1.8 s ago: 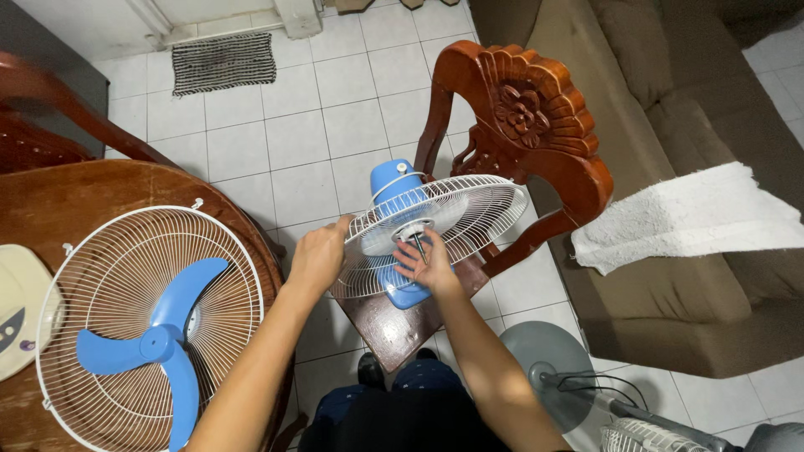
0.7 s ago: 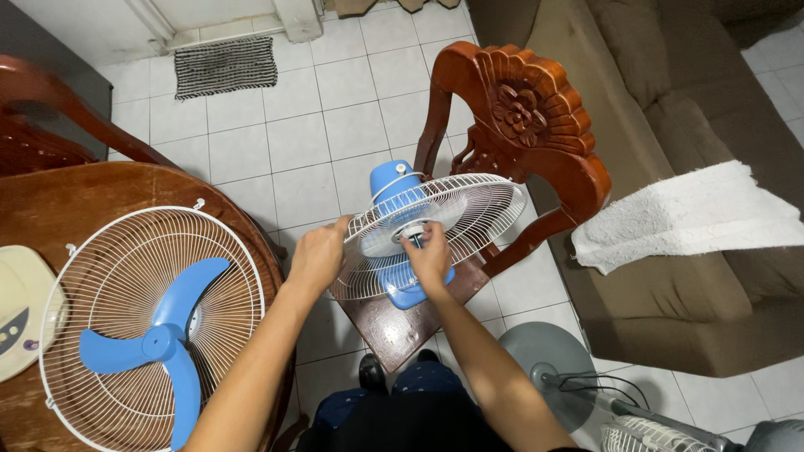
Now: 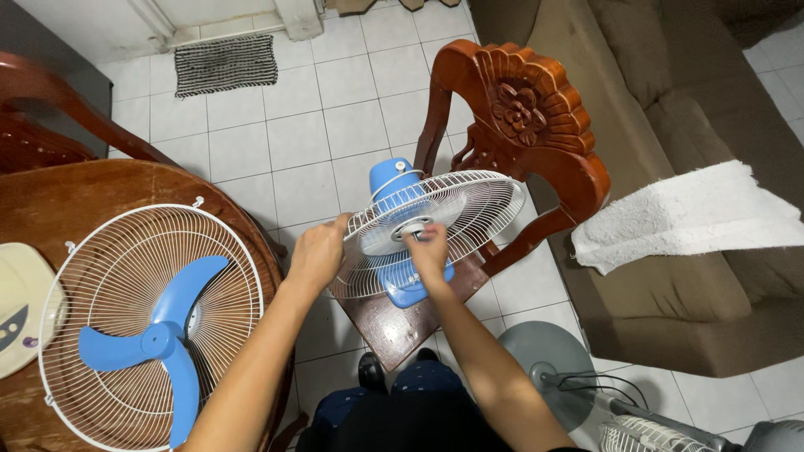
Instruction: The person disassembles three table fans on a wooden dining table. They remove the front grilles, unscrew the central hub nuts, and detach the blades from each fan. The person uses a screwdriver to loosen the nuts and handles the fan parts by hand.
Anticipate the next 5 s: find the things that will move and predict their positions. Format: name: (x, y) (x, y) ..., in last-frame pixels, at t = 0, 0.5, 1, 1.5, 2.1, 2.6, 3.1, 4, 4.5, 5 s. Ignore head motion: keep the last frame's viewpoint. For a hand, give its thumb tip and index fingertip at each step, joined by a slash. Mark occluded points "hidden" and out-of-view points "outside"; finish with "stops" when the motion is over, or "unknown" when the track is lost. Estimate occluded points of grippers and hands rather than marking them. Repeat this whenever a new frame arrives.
white plastic lock nut: (412, 230) (411, 229) (412, 233) (414, 234) (412, 232) (414, 232) (413, 233) (413, 233) (415, 235) (425, 243)
right hand: (406, 234)/(426, 227) (428, 229)/(407, 237) (420, 226)/(428, 228) (407, 240)/(424, 231) (424, 228)/(408, 235) (432, 229)/(409, 241) (403, 242)/(426, 229) (435, 231)/(410, 241) (398, 246)/(429, 227) (414, 242)/(431, 238)

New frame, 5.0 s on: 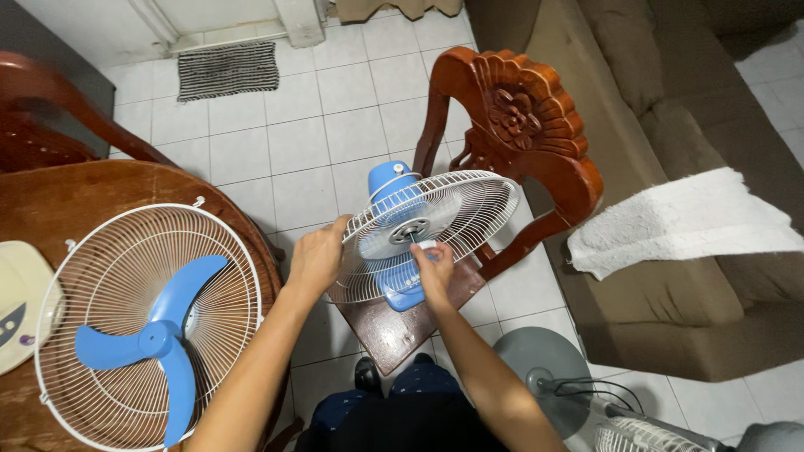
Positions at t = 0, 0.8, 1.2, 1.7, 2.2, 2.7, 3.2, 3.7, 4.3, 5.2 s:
white plastic lock nut: (426, 247) (373, 324) (255, 338) (212, 351) stops
white rear grille with slotted hub: (418, 234) (391, 248) (378, 249) (389, 244) (422, 247) (426, 270) (342, 337) (123, 343) (126, 352) (94, 364)
left hand: (338, 244)/(350, 220) (346, 238)/(350, 222) (357, 240)/(356, 225) (362, 241)/(363, 235) (357, 245)/(365, 226) (355, 268)/(366, 252) (250, 348)/(258, 321) outside/(27, 435) (86, 444)/(76, 437) (51, 440)/(38, 437)
right hand: (415, 247)/(431, 243) (342, 323)/(342, 294) (219, 369)/(221, 337) (294, 328)/(289, 310) (493, 252)/(533, 234) (493, 283)/(527, 275) (441, 346)/(431, 339) (316, 275)/(313, 273) (251, 270)/(254, 273) (240, 287)/(254, 262)

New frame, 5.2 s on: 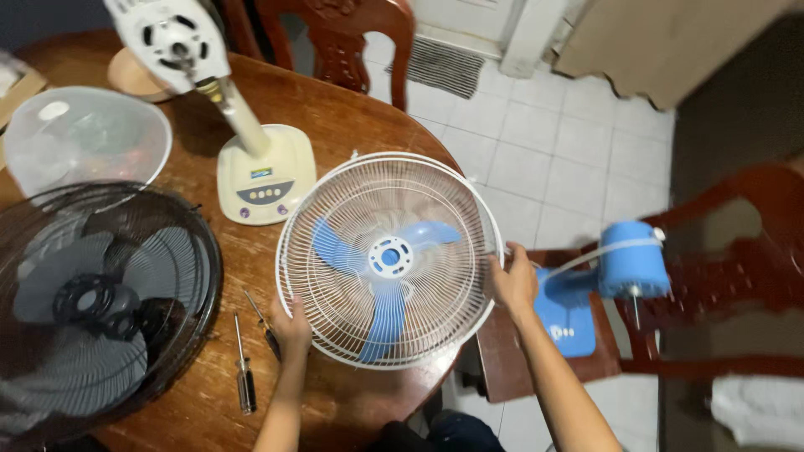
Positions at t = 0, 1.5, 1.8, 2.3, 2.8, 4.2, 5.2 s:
white rear grille with slotted hub: (389, 259) (388, 327) (388, 327) hidden hidden hidden hidden
left hand: (296, 295)/(283, 286) (469, 427)/(477, 420) outside outside outside outside outside
right hand: (491, 258)/(508, 244) outside outside outside outside outside outside

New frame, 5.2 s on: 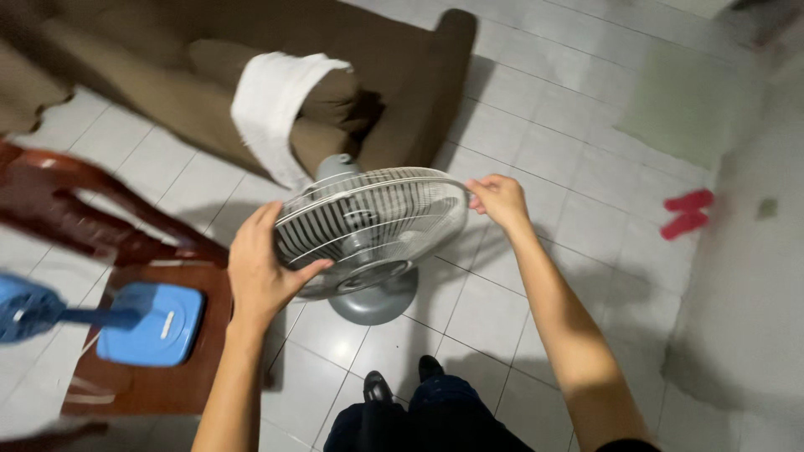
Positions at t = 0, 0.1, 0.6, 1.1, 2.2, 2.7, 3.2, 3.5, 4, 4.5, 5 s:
white front grille with gray center cap: (367, 241) (365, 240) (367, 237) (366, 240) (375, 232) (387, 249) (389, 255) (386, 255) (364, 244) (345, 264) (360, 278)
gray pedestal fan: (361, 236) (360, 234) (363, 231) (363, 232) (370, 225) (373, 209) (373, 208) (372, 207) (362, 201) stops
left hand: (330, 262)/(276, 200) (328, 261)/(274, 201) (329, 258)/(273, 202) (298, 258)/(245, 222) (220, 262)/(242, 266) (335, 271)/(347, 267) (335, 269)/(342, 266) (322, 274)/(329, 270) (250, 287)/(258, 284) (320, 242)/(240, 212) (326, 235)/(241, 209)
right hand: (469, 181)/(472, 188) (468, 182)/(474, 196) (477, 175)/(472, 188) (486, 171)/(495, 155) (460, 204)/(479, 167) (464, 202)/(481, 163) (459, 195)/(478, 157) (457, 196)/(477, 159) (501, 197)/(516, 178) (442, 232)/(435, 232) (448, 220)/(440, 221)

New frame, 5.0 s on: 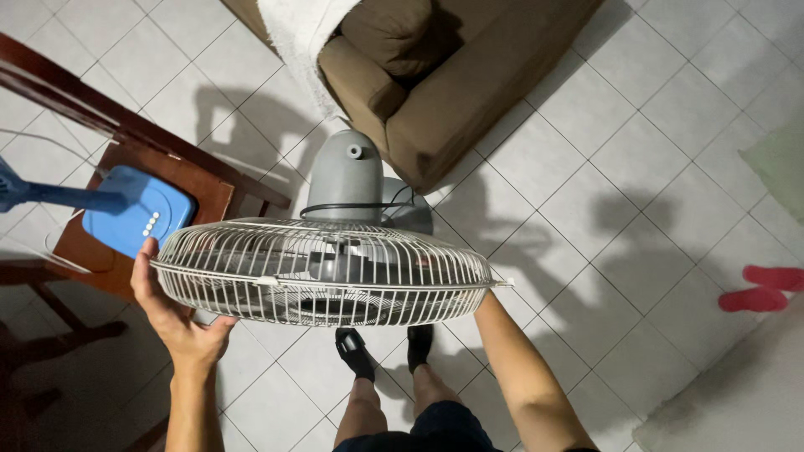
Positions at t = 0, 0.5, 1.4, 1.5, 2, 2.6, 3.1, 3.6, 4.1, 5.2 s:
white front grille with gray center cap: (320, 296) (321, 295) (347, 260) (350, 252) (360, 242) (365, 244) (353, 253) (344, 252) (370, 240) (556, 208)
gray pedestal fan: (339, 232) (337, 234) (344, 239) (343, 238) (341, 240) (343, 246) (335, 250) (337, 246) (323, 260) (323, 260)
left hand: (242, 318)/(141, 253) (238, 321)/(144, 262) (185, 259)/(204, 254) (187, 260)/(198, 254) (185, 267)/(193, 256) (183, 256)/(198, 253) (169, 264)/(170, 264) (150, 273)/(153, 274) (134, 303)/(134, 304) (432, 328)/(437, 313)
right hand: (446, 253)/(438, 249) (446, 255)/(436, 252) (447, 307)/(459, 286) (449, 306)/(462, 285) (453, 293)/(465, 272) (454, 291)/(466, 277) (464, 290)/(466, 272) (460, 291)/(450, 272) (482, 301)/(473, 284) (573, 281)/(583, 286)

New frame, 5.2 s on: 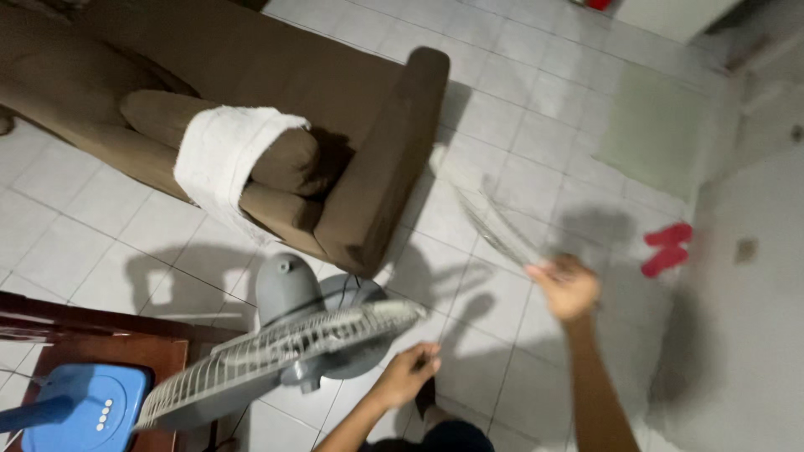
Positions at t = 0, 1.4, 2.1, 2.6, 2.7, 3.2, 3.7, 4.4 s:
white front grille with gray center cap: (492, 220) (402, 142) (397, 157) stops
left hand: (437, 364)/(436, 350) (289, 386)/(291, 389) (257, 437)/(259, 427) outside/(224, 443) outside/(223, 448) outside/(222, 446) outside/(221, 448) outside/(226, 451)
right hand: (530, 270)/(539, 271) (409, 228)/(406, 204) (369, 408)/(371, 401) (310, 432)/(329, 426) (312, 424)/(330, 419) (334, 401)/(336, 393) (314, 412)/(332, 405) (325, 404)/(320, 401)

